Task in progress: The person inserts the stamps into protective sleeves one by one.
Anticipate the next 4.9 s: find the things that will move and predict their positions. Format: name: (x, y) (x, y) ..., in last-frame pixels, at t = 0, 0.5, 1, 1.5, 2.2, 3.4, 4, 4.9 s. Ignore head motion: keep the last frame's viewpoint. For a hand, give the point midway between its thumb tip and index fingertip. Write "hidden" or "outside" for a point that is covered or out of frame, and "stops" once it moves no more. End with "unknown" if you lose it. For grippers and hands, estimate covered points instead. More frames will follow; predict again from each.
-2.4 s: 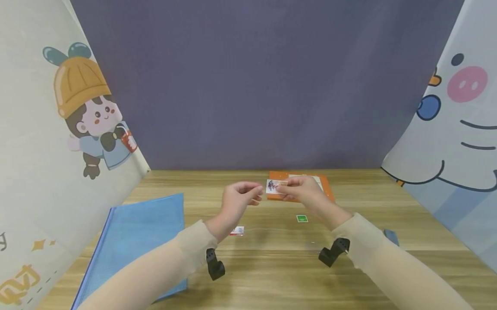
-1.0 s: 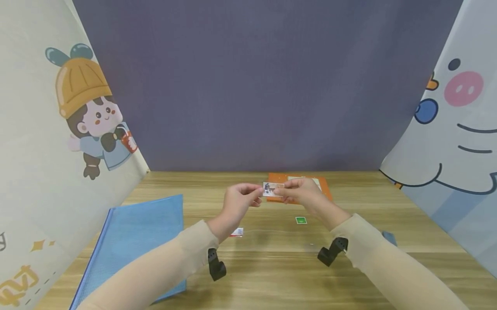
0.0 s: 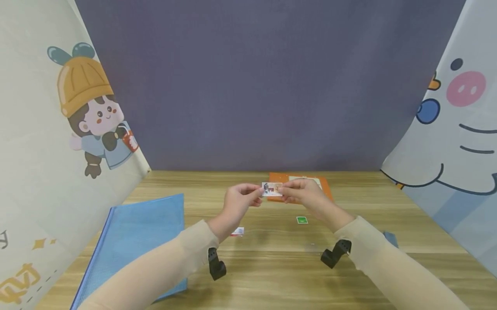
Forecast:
white stamp with figure illustration: (271, 189) (271, 189) (272, 188) (271, 188) (268, 190) (268, 202) (269, 217) (269, 227)
clear plastic stamp sleeve: (270, 189) (270, 189) (271, 188) (270, 188) (268, 190) (268, 202) (269, 217) (269, 227)
left hand: (265, 190) (265, 190) (265, 189) (265, 190) (262, 191) (263, 204) (266, 220) (265, 230)
right hand: (281, 191) (281, 190) (281, 189) (281, 191) (280, 185) (278, 201) (279, 215) (277, 226)

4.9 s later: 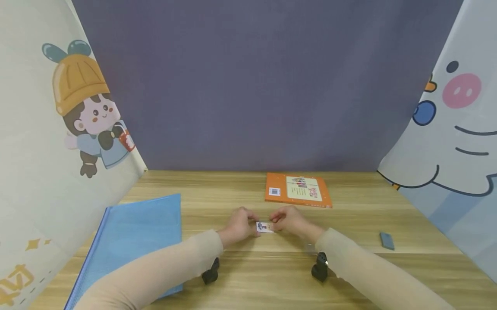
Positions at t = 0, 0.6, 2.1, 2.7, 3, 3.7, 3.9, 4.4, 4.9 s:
clear plastic stamp sleeve: (308, 248) (308, 248) (308, 248) (308, 249) (309, 252) (313, 254) (312, 254) (312, 253) (303, 230)
left hand: (262, 231) (262, 230) (309, 249) (312, 255) (311, 257) (311, 258) (311, 258) (314, 255) (308, 238)
right hand: (273, 226) (274, 226) (301, 219) (301, 221) (302, 222) (302, 223) (303, 223) (302, 222) (301, 216)

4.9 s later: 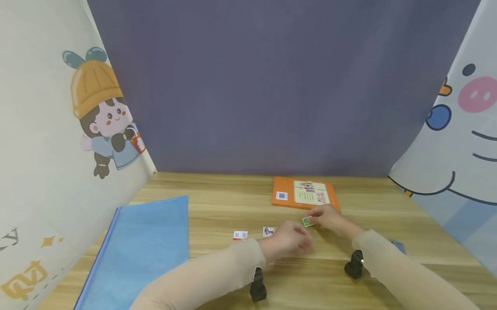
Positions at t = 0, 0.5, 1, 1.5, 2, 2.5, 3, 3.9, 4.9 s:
green stamp: (308, 221) (307, 207) (303, 190) (296, 183) (292, 180) (291, 181) (290, 181) (287, 183) (285, 184)
clear plastic stamp sleeve: (309, 235) (300, 213) (290, 197) (281, 188) stops
left hand: (315, 243) (303, 213) (291, 193) (283, 188) stops
right hand: (308, 220) (307, 205) (306, 191) (298, 185) (294, 182) (293, 182) (291, 183) (289, 185) (287, 186)

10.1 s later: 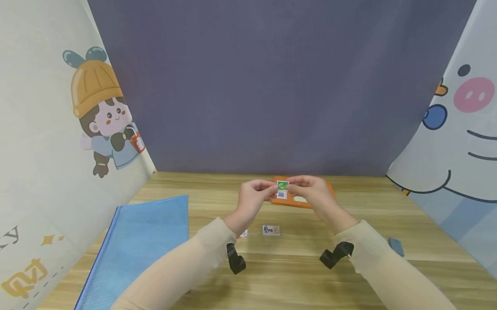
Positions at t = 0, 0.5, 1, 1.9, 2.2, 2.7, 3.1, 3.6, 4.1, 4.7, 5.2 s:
green stamp: (283, 185) (282, 186) (281, 187) (289, 193) (293, 196) (297, 203) (302, 208) (304, 217) (306, 224) (306, 230) (305, 230)
clear plastic stamp sleeve: (282, 185) (281, 186) (280, 187) (289, 193) (293, 196) (297, 203) (302, 208) (304, 217) (306, 224) (306, 230) (305, 230)
left hand: (280, 187) (280, 187) (279, 188) (287, 194) (290, 197) (297, 204) (302, 210) (305, 219) (306, 227) (307, 233) (307, 232)
right hand: (290, 185) (289, 186) (289, 187) (297, 188) (301, 192) (305, 199) (309, 206) (312, 217) (314, 225) (314, 230) (314, 231)

